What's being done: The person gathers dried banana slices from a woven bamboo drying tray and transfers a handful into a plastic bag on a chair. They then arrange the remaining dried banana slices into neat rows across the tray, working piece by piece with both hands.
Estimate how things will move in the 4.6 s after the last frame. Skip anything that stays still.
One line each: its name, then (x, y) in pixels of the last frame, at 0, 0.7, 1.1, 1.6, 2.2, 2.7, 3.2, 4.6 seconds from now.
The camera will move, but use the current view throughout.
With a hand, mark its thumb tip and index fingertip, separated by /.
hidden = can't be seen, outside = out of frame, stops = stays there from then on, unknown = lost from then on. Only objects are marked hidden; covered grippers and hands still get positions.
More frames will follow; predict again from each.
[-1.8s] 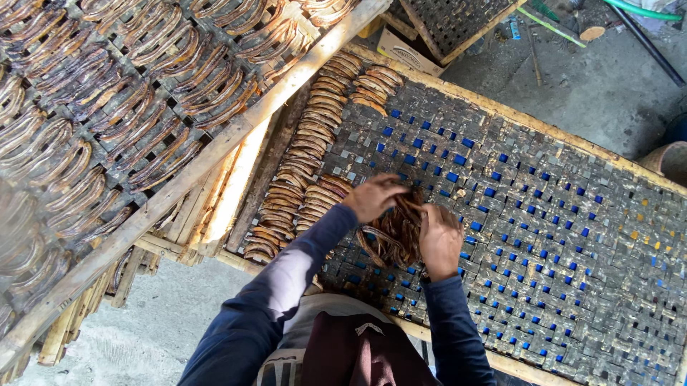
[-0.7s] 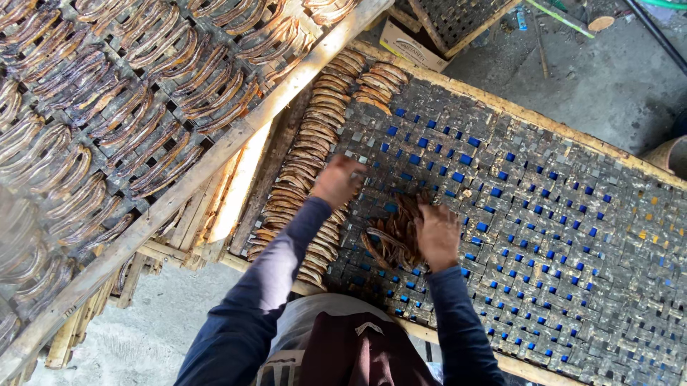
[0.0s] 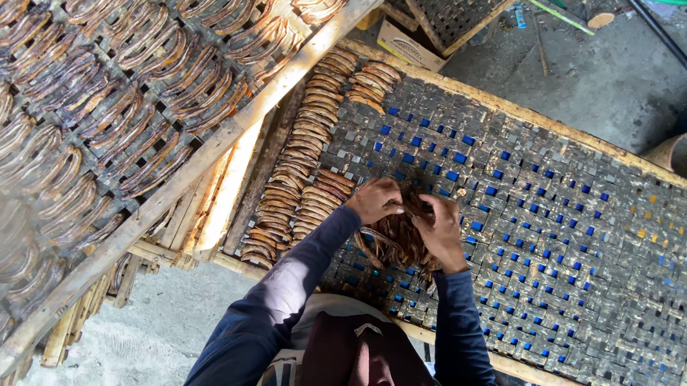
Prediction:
dried banana slice: (406, 208) (335, 170) (338, 171) (338, 171) (338, 171) hidden hidden hidden
dried banana slice: hidden hidden hidden hidden (396, 196) (341, 163) (343, 167) hidden
left hand: (405, 212)/(399, 205) (328, 162)/(325, 155) (326, 162)/(325, 155) (408, 213)/(419, 201) (386, 199)/(390, 182) (332, 159)/(335, 151) (346, 173)/(347, 168) (337, 147)/(336, 137)
right hand: (413, 219)/(420, 202) (346, 168)/(350, 163) (415, 187)/(417, 184) (425, 220)/(431, 219) (396, 186)/(395, 180) (345, 163)/(349, 156) (397, 196)/(398, 189) (353, 159)/(354, 158)

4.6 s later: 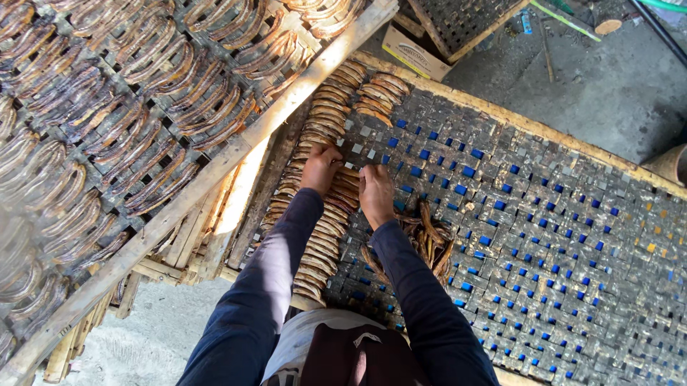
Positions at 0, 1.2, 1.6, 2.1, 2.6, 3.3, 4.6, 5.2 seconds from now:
dried banana slice: hidden (409, 187) (370, 166) (341, 160) (346, 166) (350, 169) hidden hidden
left hand: (344, 159)/(343, 149) (361, 181)/(361, 165) (330, 172)/(346, 157) (341, 163)/(341, 150) (332, 162)/(340, 153) (374, 251)/(375, 240) (347, 161)/(354, 148) (343, 153)/(346, 147)
right hand: (360, 172)/(361, 171) (415, 184)/(424, 173) (366, 158)/(365, 148) (342, 160)/(339, 152) (358, 171)/(355, 165) (384, 262)/(390, 247) (360, 163)/(356, 156) (395, 187)/(398, 181)

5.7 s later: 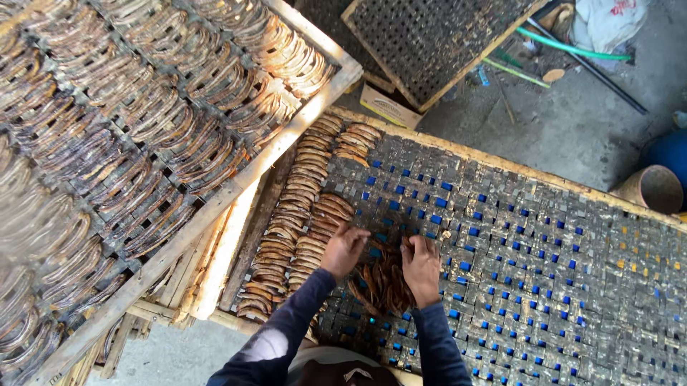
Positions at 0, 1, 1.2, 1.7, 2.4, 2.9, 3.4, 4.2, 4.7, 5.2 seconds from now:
dried banana slice: (381, 244) (339, 195) (338, 197) (342, 196) (342, 196) hidden hidden hidden hidden hidden
dried banana slice: hidden hidden hidden hidden (403, 228) (363, 211) (344, 181) stops
left hand: (364, 240)/(366, 234) (332, 186)/(329, 178) (329, 187)/(329, 182) (354, 213)/(359, 210) (391, 236)/(392, 232) (364, 219)/(365, 207) (338, 182)/(341, 169) (331, 185)/(333, 173) (374, 244)/(377, 238) (353, 228)/(355, 224)
right hand: (403, 246)/(411, 243) (347, 196)/(348, 193) (348, 197)/(347, 192) (417, 260)/(419, 248) (397, 252)/(400, 240) (376, 211)/(373, 207) (355, 184)/(357, 179) (375, 195)/(374, 192) (391, 251)/(391, 242) (376, 214)/(375, 209)

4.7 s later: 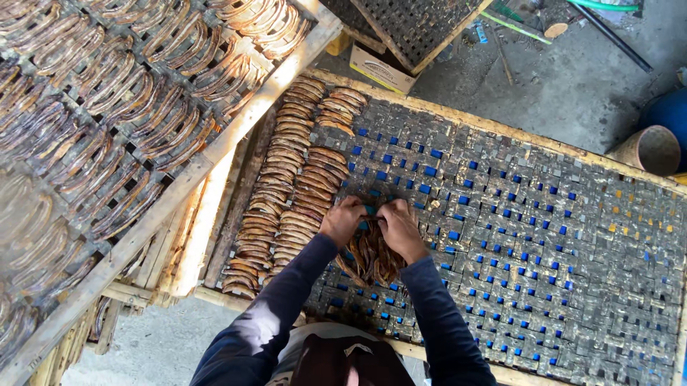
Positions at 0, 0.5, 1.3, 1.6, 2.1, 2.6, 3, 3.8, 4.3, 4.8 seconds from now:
dried banana slice: hidden (350, 190) (327, 150) (329, 149) (329, 149) (329, 149) hidden hidden hidden hidden
dried banana slice: hidden hidden hidden hidden hidden (360, 192) (332, 140) (332, 142) (332, 142) hidden
dried banana slice: hidden hidden hidden hidden hidden hidden hidden hidden (360, 208) (336, 141)
left hand: (362, 217)/(365, 210) (339, 201)/(341, 197) (314, 146)/(320, 138) (313, 152)/(316, 146) (356, 245)/(357, 233) (350, 207)/(354, 200) (322, 134)/(320, 128) (351, 222)/(352, 218) (356, 206)/(364, 211) (325, 139)/(324, 132)
right hand: (379, 223)/(379, 213) (363, 185)/(361, 180) (341, 147)/(341, 145) (379, 190)/(377, 186) (377, 243)/(384, 237) (373, 184)/(371, 177) (342, 140)/(347, 134) (362, 227)/(375, 216) (365, 208)/(363, 204) (350, 144)/(352, 139)

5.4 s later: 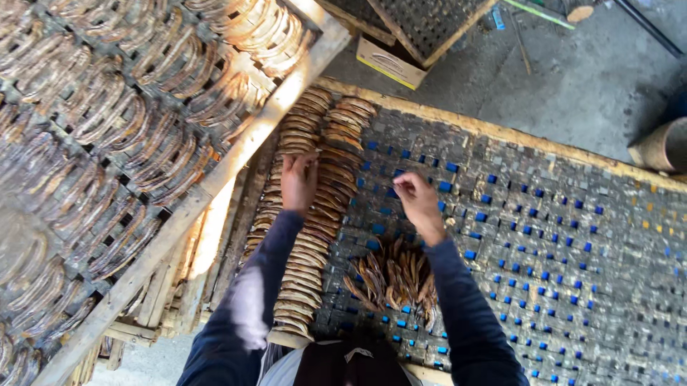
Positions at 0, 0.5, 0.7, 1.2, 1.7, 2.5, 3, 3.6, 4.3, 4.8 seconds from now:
dried banana slice: hidden hidden hidden (365, 229) (347, 176) (340, 148) (340, 148) hidden hidden hidden
dried banana slice: hidden hidden hidden hidden hidden hidden hidden (331, 298) (338, 324) (339, 328)
left hand: (318, 163)/(318, 155) (369, 262)/(371, 248) (367, 265)/(369, 250) (356, 228)/(361, 221) (337, 175)/(341, 170) (313, 158)/(312, 153) (333, 281)/(336, 273) (314, 292)/(316, 282) (330, 318)/(330, 311) (332, 311)/(327, 304)
right hand: (394, 186)/(395, 182) (387, 269)/(384, 251) (374, 278)/(376, 259) (371, 243)/(368, 233) (368, 180)/(361, 174) (399, 180)/(397, 175) (380, 287)/(383, 274) (342, 294)/(347, 286) (349, 329)/(354, 324) (370, 300)/(377, 289)

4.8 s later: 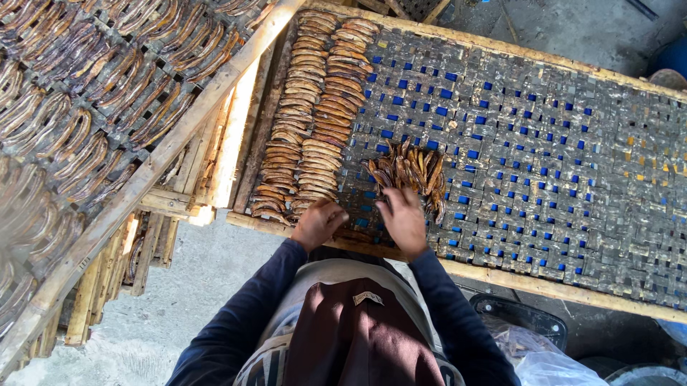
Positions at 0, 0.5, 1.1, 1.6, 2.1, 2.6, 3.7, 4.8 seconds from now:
dried banana slice: hidden hidden (362, 207) (348, 209) (324, 193) (326, 203) (334, 212) (345, 211)
dried banana slice: hidden hidden hidden (354, 195) (349, 208) (352, 229) stops
left hand: (346, 218)/(341, 214) (343, 203)/(343, 199) (360, 195)/(367, 197) (357, 200)/(359, 199) (332, 198)/(329, 194) (335, 207)/(333, 205) (337, 220)/(333, 209) (340, 216)/(334, 205)
right hand: (381, 204)/(388, 194) (391, 188)/(393, 179) (374, 206)/(374, 200) (364, 211)/(367, 195) (353, 217)/(352, 209) (353, 219)/(338, 222) (371, 197)/(364, 190) (356, 222)/(355, 215)

